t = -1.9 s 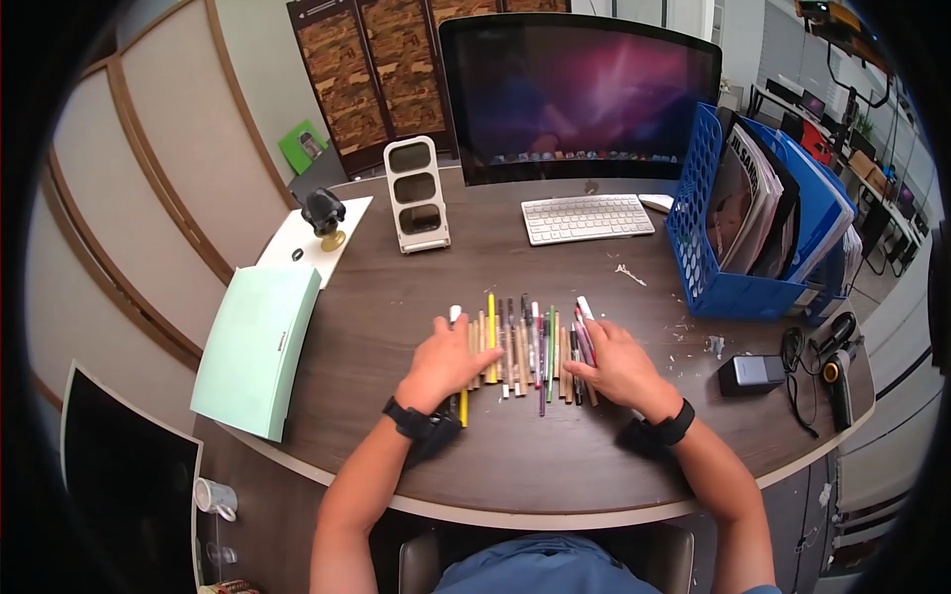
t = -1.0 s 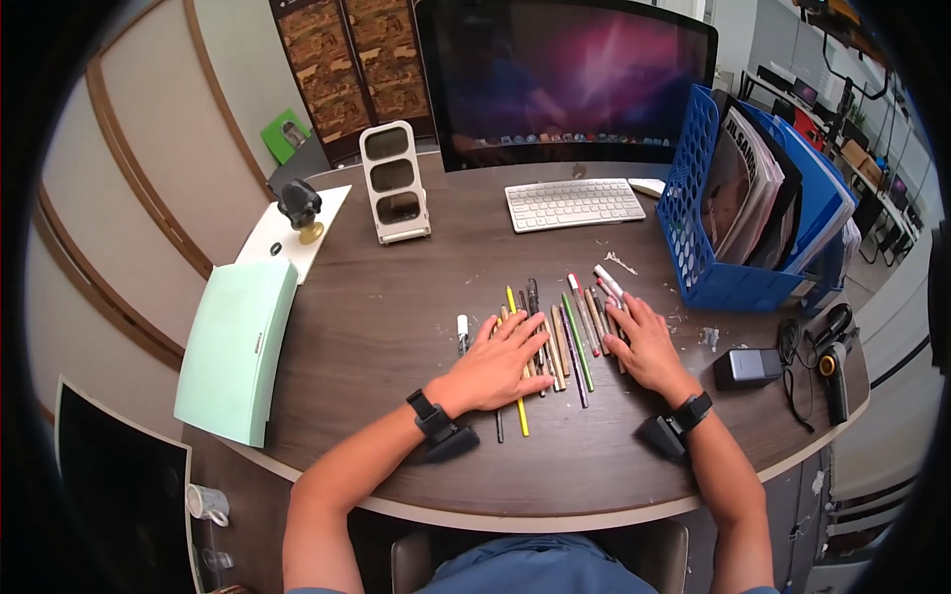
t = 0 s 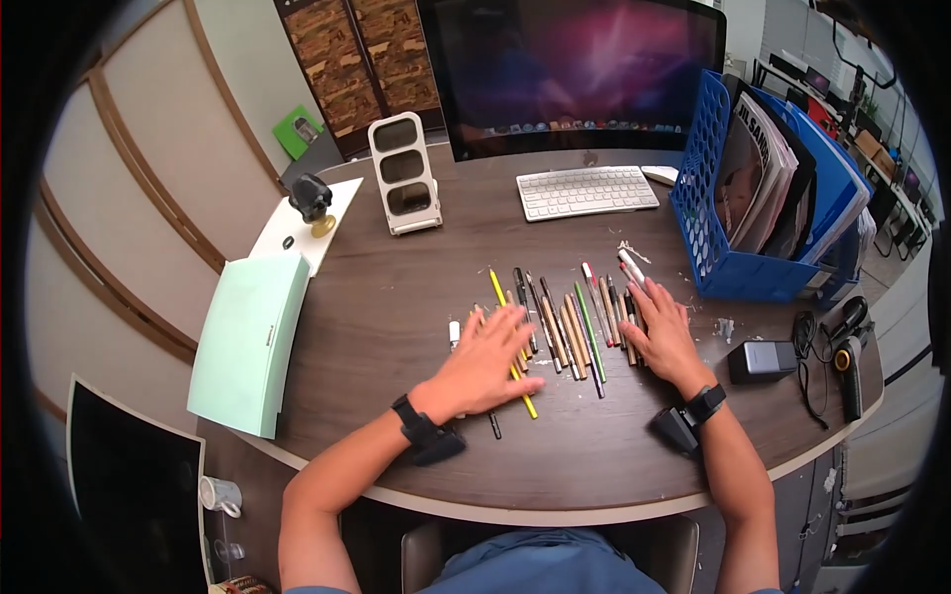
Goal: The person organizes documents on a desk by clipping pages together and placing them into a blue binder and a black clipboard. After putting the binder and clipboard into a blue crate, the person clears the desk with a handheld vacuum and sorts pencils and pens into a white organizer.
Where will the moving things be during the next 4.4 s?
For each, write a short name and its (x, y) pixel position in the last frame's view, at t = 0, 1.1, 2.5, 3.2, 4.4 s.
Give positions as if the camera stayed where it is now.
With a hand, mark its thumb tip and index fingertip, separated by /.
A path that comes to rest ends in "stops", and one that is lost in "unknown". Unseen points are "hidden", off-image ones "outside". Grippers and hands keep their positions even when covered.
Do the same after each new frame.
white three-compartment organizer: (404, 174) (396, 201) (388, 310) stops
yellow pencil: (523, 392) (489, 358) stops
black pencil: (493, 423) (477, 392) stops
pair of wooden pencils: hidden (483, 349) (524, 333) (470, 358) (422, 362)
left hand: (542, 386)/(529, 328) (388, 243)/(385, 244) (406, 376)/(401, 383) (405, 378)/(406, 381) (407, 379)/(408, 379)
right hand: (625, 326)/(636, 289) (622, 325)/(623, 292) (546, 342)/(554, 338) (494, 376)/(491, 364) (427, 398)/(422, 374)

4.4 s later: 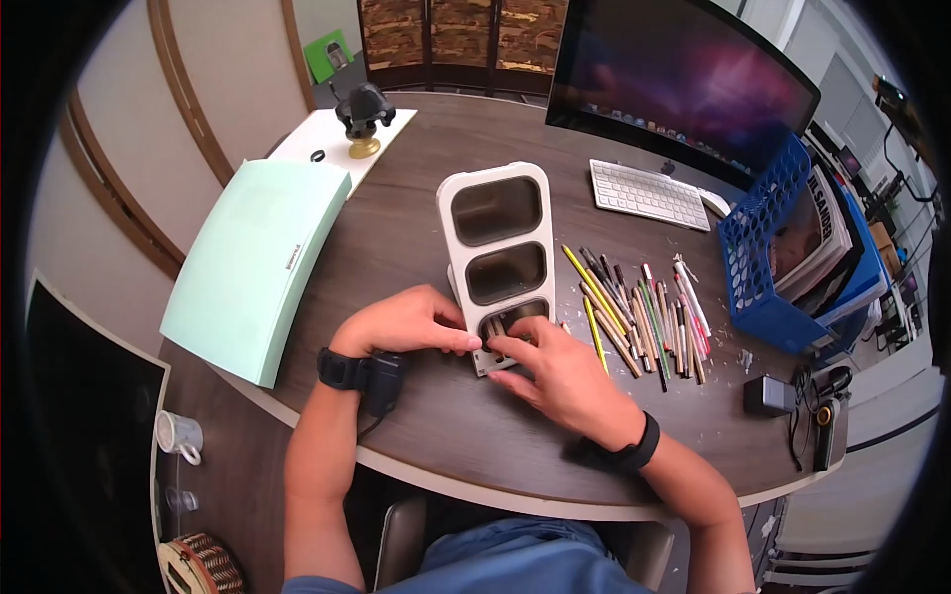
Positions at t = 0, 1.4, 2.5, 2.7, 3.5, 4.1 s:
wooden pencil: hidden (575, 355) (513, 334) (513, 334) (513, 334) hidden
wooden pencil: hidden hidden hidden (618, 343) (566, 348) (517, 331)
right hand: (503, 372)/(501, 343) (576, 400)/(580, 378) (551, 345)/(550, 329) (620, 333)/(625, 325) (592, 377)/(595, 367) (594, 322)/(593, 312)

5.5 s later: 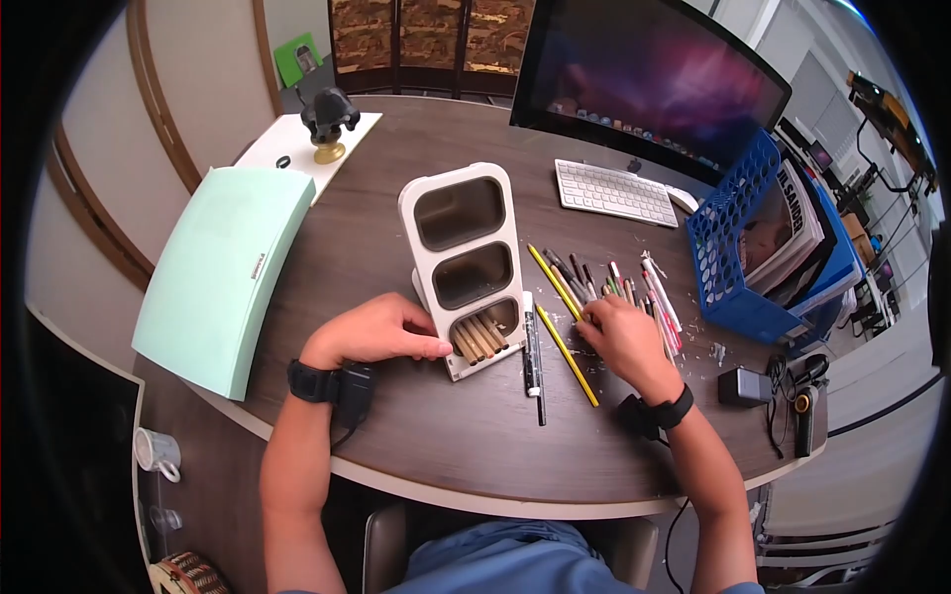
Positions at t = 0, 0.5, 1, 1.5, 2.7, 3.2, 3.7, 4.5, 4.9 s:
wooden pencil: (572, 296) (585, 313) (500, 326) (502, 325) hidden hidden hidden hidden hidden
wooden pencil: hidden hidden hidden (583, 327) (501, 324) (501, 324) hidden hidden hidden
pair of wooden pencils: hidden hidden hidden hidden hidden (608, 327) (491, 338) (481, 336) hidden
wooden pencil: hidden hidden hidden hidden hidden hidden (610, 325) (598, 322) (555, 341)
right hand: (587, 323)/(595, 316) (608, 328)/(616, 324) (525, 353)/(528, 333) (598, 359)/(614, 355) (568, 347)/(572, 338) (634, 354)/(641, 355) (516, 367)/(527, 359) (611, 356)/(625, 355) (598, 370)/(605, 355)

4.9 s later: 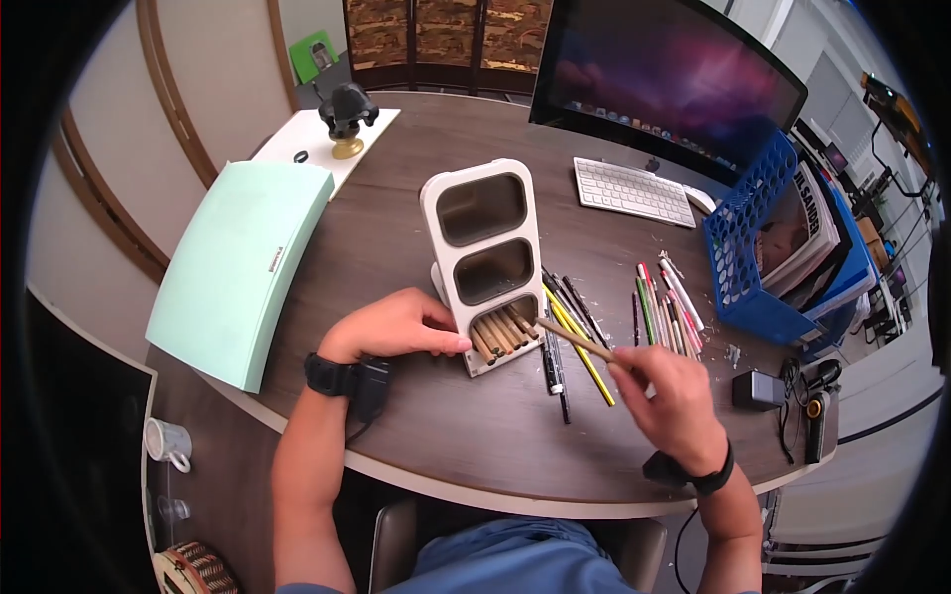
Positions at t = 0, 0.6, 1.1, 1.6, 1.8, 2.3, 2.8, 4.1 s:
wooden pencil: (574, 339) (518, 321) hidden hidden hidden hidden hidden hidden
pair of wooden pencils: hidden hidden (666, 331) (659, 328) (660, 327) (550, 343) (503, 329) hidden
wooden pencil: hidden hidden hidden hidden hidden (683, 351) (683, 351) (514, 323)
right hand: (615, 369)/(622, 354) (641, 336)/(646, 328) (682, 348)/(690, 342) (666, 353)/(676, 351) (670, 352)/(680, 350) (592, 371)/(587, 346) (526, 356)/(523, 335) (532, 336)/(537, 323)

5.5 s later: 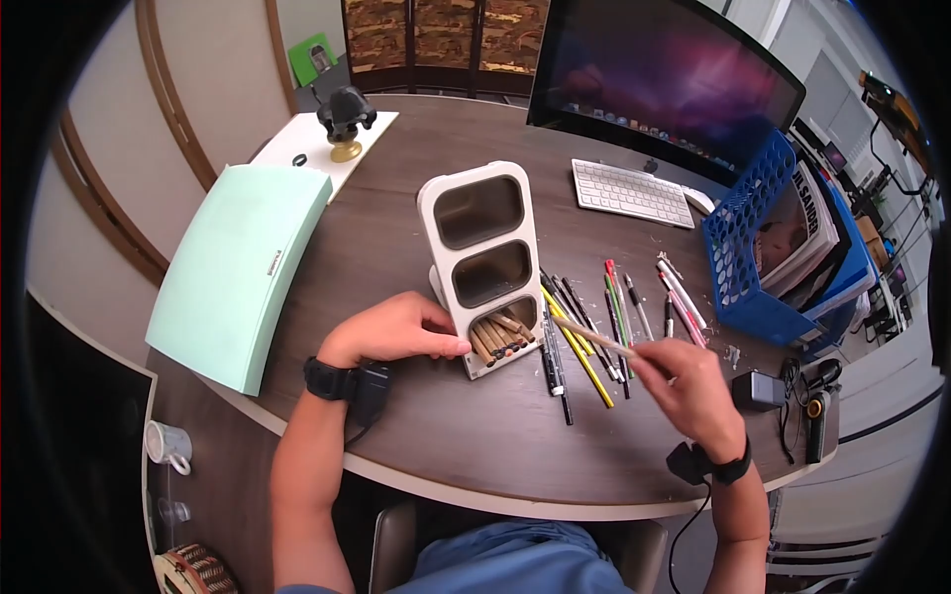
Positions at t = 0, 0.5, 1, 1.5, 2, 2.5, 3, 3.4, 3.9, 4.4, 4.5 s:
black marker with white cap: (551, 350) (551, 350) (551, 350) (551, 350) (588, 330) (573, 346) stops
yellow pencil: (582, 358) (582, 358) (582, 358) (582, 358) (590, 325) (609, 350) stops
yellow pencil: (566, 321) (566, 321) (566, 321) (566, 321) (572, 302) stops
black pencil: (563, 379) (563, 379) (563, 379) (563, 379) (589, 338) (595, 378) stops
clear pen with red cap: (618, 301) (618, 301) (618, 301) (618, 301) (618, 301) (633, 298) (597, 327) (516, 341) (557, 316) (487, 299) (487, 299)
white pen with black grip: (637, 306) (637, 306) (637, 306) (637, 306) (637, 306) (638, 307) (626, 311) (518, 320) (610, 290) (517, 288) (538, 297)
pale wooden pencil: (593, 337) (512, 325) (531, 317) (525, 320) hidden hidden hidden hidden hidden hidden hidden
right hand: (638, 361)/(641, 351) (528, 340)/(534, 322) (548, 335)/(563, 334) (597, 360)/(604, 352) (593, 368)/(612, 358) (643, 332)/(653, 322) (662, 336)/(645, 335) (567, 358)/(550, 348) (651, 337)/(627, 325) (574, 323)/(544, 310) (597, 330)/(570, 311)

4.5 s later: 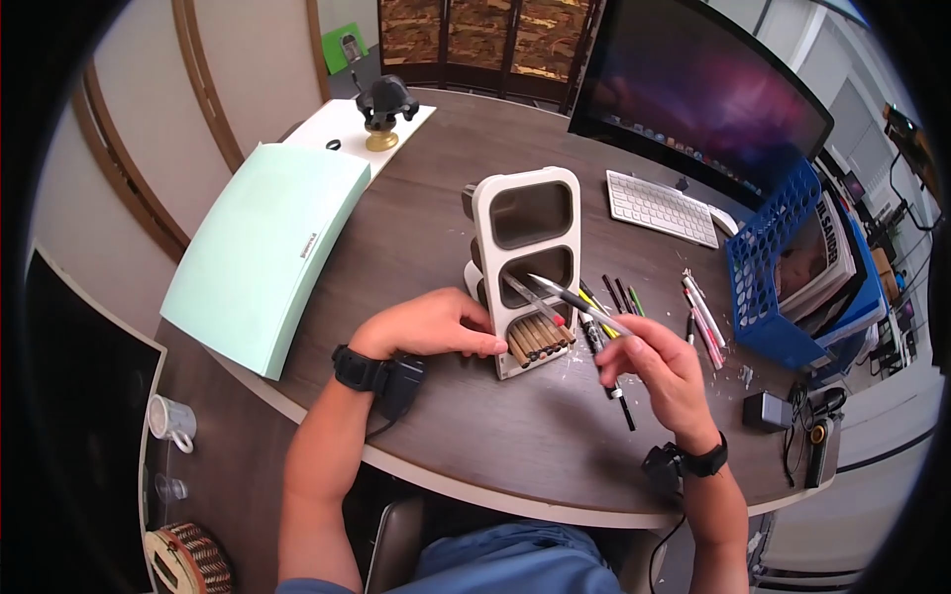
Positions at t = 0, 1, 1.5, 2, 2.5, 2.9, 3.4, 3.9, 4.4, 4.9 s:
black marker with white cap: (597, 350) (597, 350) (597, 350) (597, 350) (597, 350) (597, 350) (597, 350) (597, 350) (641, 327) (565, 294)
green pencil: (657, 327) (657, 327) (660, 314) (662, 302) (664, 290) (719, 311) stops
white pen with black grip: (578, 303) (529, 291) (529, 291) hidden hidden hidden hidden hidden hidden hidden
white pen with black grip: (692, 344) (691, 335) (597, 311) (535, 291) (535, 291) hidden hidden hidden hidden hidden
clear black pen: (595, 295) (595, 295) (595, 295) (595, 295) (609, 295) (601, 302) (523, 285) (533, 295) (533, 295) hidden
right hand: (634, 339)/(608, 319) (686, 361)/(698, 355) (628, 357)/(636, 351) (629, 319)/(625, 302) (647, 319)/(652, 318) (647, 342)/(654, 324) (544, 332)/(537, 300) (638, 352)/(644, 342) (661, 356)/(667, 339) (592, 329)/(594, 295)

